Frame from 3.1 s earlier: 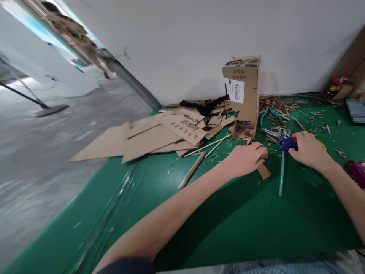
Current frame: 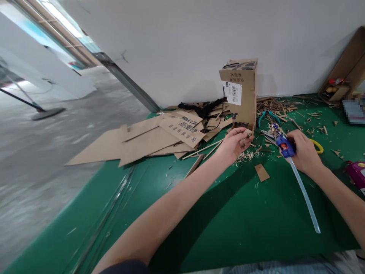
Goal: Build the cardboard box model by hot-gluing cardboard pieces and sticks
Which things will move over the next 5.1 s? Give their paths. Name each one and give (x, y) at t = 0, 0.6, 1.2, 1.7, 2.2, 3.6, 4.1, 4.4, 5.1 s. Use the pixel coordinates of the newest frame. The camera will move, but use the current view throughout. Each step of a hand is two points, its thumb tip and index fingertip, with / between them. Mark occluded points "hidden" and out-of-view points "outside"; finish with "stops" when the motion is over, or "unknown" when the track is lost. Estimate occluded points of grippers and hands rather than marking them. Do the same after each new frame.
blue hot glue gun: (285, 145) (283, 148) (283, 150) (282, 154) (280, 157) (280, 158) stops
right hand: (285, 149)/(286, 142) (282, 151)/(282, 144) (283, 153)/(282, 146) (282, 154)/(280, 148) (278, 156)/(278, 153) (279, 157)/(280, 155) (281, 159)/(279, 157) stops

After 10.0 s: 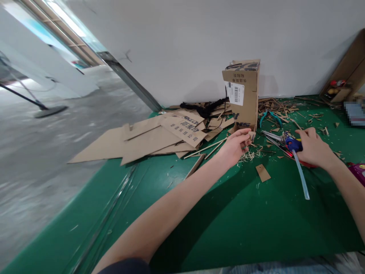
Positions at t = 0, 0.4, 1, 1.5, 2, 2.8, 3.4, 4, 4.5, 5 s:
small folded cardboard piece: (252, 135) (251, 135) (246, 129) (237, 119) (254, 133) (265, 146) (272, 152) (264, 142) (269, 146) (269, 147)
flat cardboard rectangle: (263, 173) (263, 173) (264, 172) (267, 156) (275, 150) (283, 142) (282, 146) (276, 146) (276, 149) (276, 149)
left hand: (250, 135)/(250, 131) (250, 135)/(249, 130) (244, 129)/(242, 124) (236, 121)/(233, 116) (252, 133)/(252, 128) (266, 146)/(265, 143) (270, 154)/(273, 150) (261, 142)/(263, 138) (265, 145)/(272, 144) (266, 146)/(273, 145)
right hand: (295, 149)/(297, 133) (297, 146)/(293, 127) (261, 179)/(257, 165) (266, 158)/(260, 146) (274, 149)/(275, 144) (280, 143)/(279, 126) (280, 141)/(277, 134) (276, 145)/(272, 141) (273, 152)/(269, 135) (273, 154)/(269, 135)

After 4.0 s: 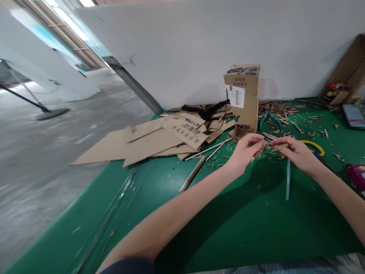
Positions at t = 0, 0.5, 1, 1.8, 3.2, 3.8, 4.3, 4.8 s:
small folded cardboard piece: (264, 144) (270, 148) (269, 149) (270, 150) (271, 149) (272, 147) stops
left hand: (262, 143)/(264, 140) (266, 147)/(272, 145) (266, 147)/(273, 147) (267, 148)/(274, 147) (268, 149)/(274, 142) (269, 158)/(275, 140) (272, 156)/(273, 142) (269, 154)/(273, 142)
right hand: (276, 147)/(273, 143) (274, 154)/(269, 137) (273, 155)/(270, 137) (273, 156)/(268, 139) (272, 154)/(268, 141) (278, 149)/(273, 137) stops

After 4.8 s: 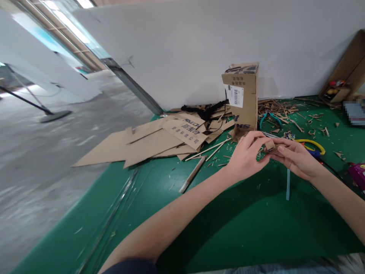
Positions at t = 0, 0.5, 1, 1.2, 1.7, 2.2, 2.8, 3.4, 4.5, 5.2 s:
small folded cardboard piece: (270, 145) (273, 140) (267, 145) (267, 144) (279, 134) (280, 132) (283, 135) (277, 143) (274, 151) (274, 150)
flat cardboard rectangle: (276, 150) (274, 145) (272, 149) (272, 149) (281, 139) (281, 138) (282, 139) (279, 146) (276, 154) (279, 154)
small brown cardboard piece: hidden hidden (247, 132) (245, 128) (259, 134) (265, 138) (267, 141) (267, 144) (271, 152) (270, 151)
left hand: (268, 154)/(272, 141) (242, 135)/(242, 134) (243, 133)/(244, 135) (241, 127)/(242, 129) (255, 132)/(255, 136) (260, 139)/(261, 139) (265, 145)/(265, 144) (266, 147)/(268, 147) (273, 158)/(278, 148) (272, 155)/(277, 155)
right hand: (277, 146)/(272, 142) (278, 142)/(276, 137) (271, 150)/(270, 141) (271, 150)/(270, 140) (283, 140)/(282, 132) (280, 143)/(284, 133) (276, 147)/(282, 133) (274, 154)/(281, 135) (275, 157)/(272, 145) (273, 158)/(271, 146)

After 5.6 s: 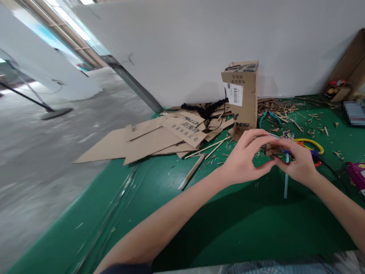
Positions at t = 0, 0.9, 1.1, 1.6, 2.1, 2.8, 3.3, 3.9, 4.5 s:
small folded cardboard piece: (273, 148) (272, 148) (271, 149) (271, 147) (272, 145) (269, 141) (257, 129) (253, 127) (251, 126)
flat cardboard rectangle: (274, 151) (274, 152) (272, 153) (273, 150) (274, 150) (272, 146) (261, 134) (258, 132) (256, 130)
small brown cardboard piece: (269, 149) (267, 149) (266, 150) (266, 147) (267, 147) (264, 143) (253, 131) (250, 129) (248, 128)
left hand: (272, 160)/(277, 142) (265, 155)/(268, 132) (265, 154)/(266, 131) (264, 153)/(265, 130) (264, 152)/(263, 131) (264, 148)/(260, 129) (254, 136)/(246, 121) (251, 133)/(243, 120) (249, 132)/(240, 120)
right hand: (273, 156)/(270, 145) (270, 157)/(270, 143) (270, 157)/(269, 143) (271, 156)/(268, 143) (271, 156)/(269, 142) (273, 153)/(273, 134) (300, 146)/(292, 137) (300, 152)/(300, 148) (292, 144)/(290, 136)

